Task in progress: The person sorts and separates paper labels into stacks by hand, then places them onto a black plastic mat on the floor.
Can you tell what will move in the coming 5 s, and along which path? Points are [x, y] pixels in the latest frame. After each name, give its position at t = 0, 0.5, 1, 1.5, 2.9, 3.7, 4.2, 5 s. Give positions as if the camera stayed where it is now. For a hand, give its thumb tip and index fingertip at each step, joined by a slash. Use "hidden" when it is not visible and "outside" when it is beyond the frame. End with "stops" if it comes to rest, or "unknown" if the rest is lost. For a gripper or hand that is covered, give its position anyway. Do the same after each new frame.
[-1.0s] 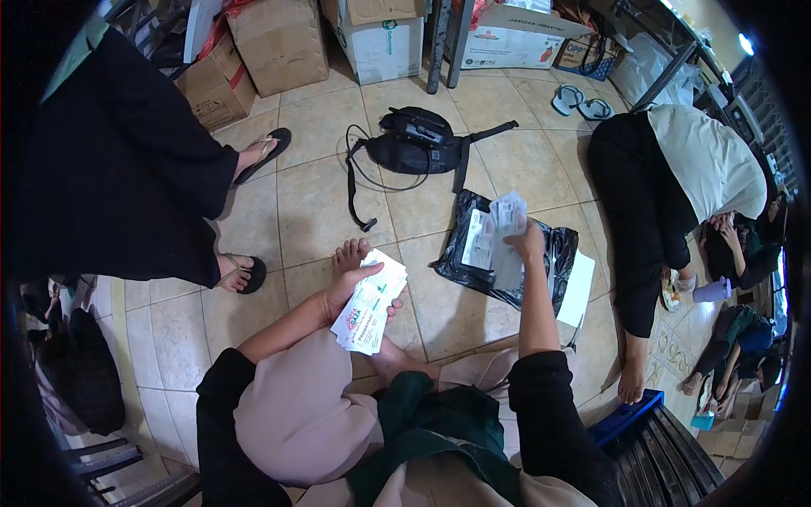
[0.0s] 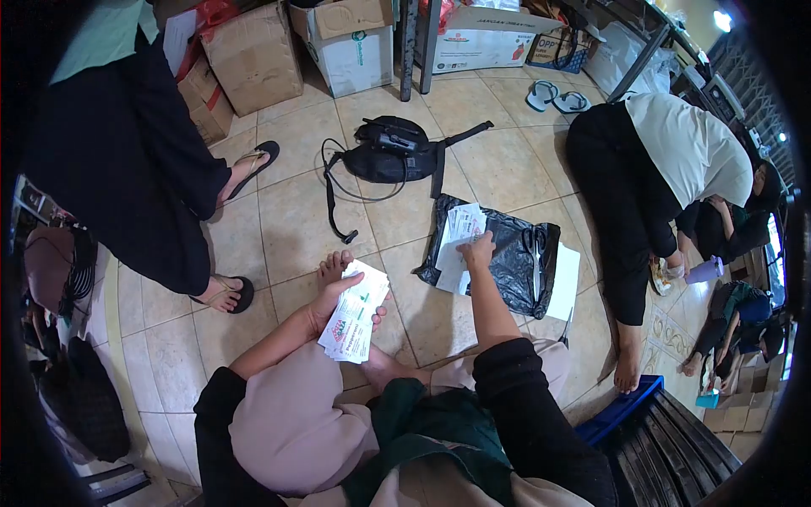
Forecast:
thin stack of white paper labels: [463, 238] [479, 232] [479, 246] [492, 258] [489, 252] [483, 256] [493, 264] [499, 272]
right hand: [458, 247]/[484, 235] [484, 238]/[496, 222] [488, 255]/[495, 241] [489, 259]/[497, 251] [486, 256]/[490, 247] [490, 267]/[500, 245] [476, 266]/[500, 221] [415, 244]/[413, 232]

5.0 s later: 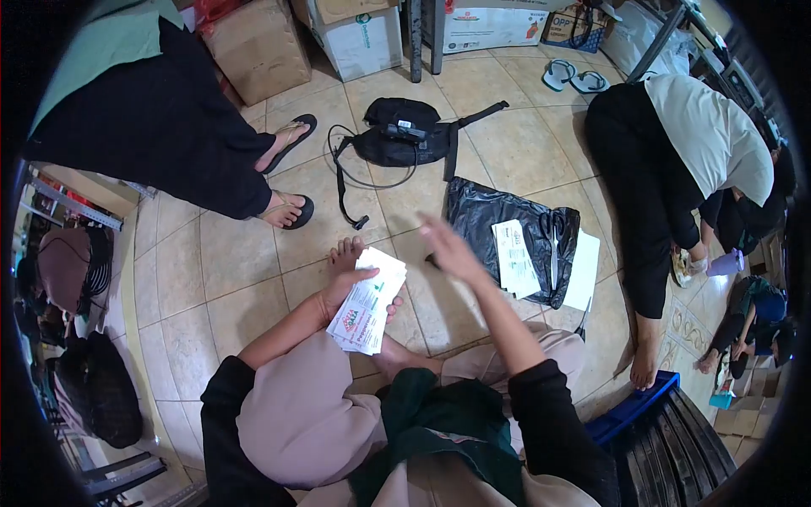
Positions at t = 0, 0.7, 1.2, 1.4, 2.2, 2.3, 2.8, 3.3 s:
thick stack of white paper labels: [367, 300] [381, 278] [382, 273] [389, 270] [383, 286] [383, 290] [474, 236] [479, 242]
left hand: [375, 265]/[402, 286] [394, 264]/[392, 257] [382, 246]/[394, 240] [386, 243]/[398, 239] [368, 246]/[372, 238] [374, 247]/[379, 234] [379, 261]/[377, 248] [377, 273]/[382, 268]
right hand: [425, 231]/[424, 218] [361, 324]/[390, 269] [403, 293]/[381, 294] [406, 286]/[381, 282] [405, 312]/[392, 295] [401, 315]/[388, 297] [468, 255]/[472, 248] [583, 312]/[600, 307]

